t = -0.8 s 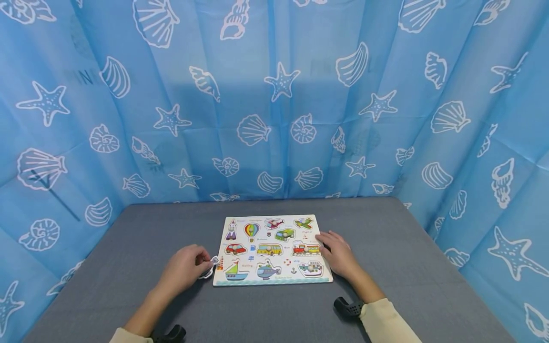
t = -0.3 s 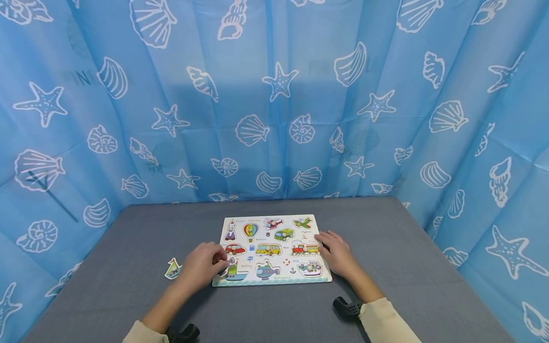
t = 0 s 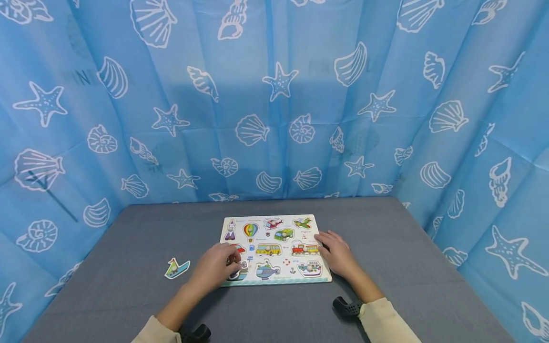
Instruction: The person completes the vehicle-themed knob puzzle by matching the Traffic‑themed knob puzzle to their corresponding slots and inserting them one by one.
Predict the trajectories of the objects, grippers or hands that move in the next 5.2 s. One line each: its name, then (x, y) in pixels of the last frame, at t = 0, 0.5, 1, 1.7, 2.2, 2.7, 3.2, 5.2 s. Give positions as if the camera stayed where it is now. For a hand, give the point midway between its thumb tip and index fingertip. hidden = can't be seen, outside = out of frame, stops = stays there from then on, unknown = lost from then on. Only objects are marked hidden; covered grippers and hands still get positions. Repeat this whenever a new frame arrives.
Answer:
blue submarine puzzle piece: (236, 271) (255, 270) (269, 272) stops
left hand: (246, 265) (263, 268) (276, 269) (279, 267) (278, 268) (276, 268) (259, 263) (184, 269)

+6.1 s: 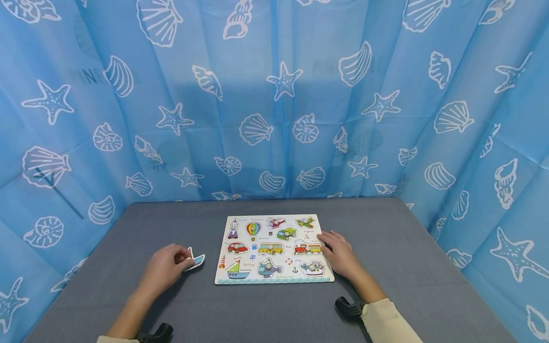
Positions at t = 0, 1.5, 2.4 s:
sailboat puzzle piece: (192, 261) (237, 271) (238, 273)
left hand: (197, 261) (242, 268) (246, 272)

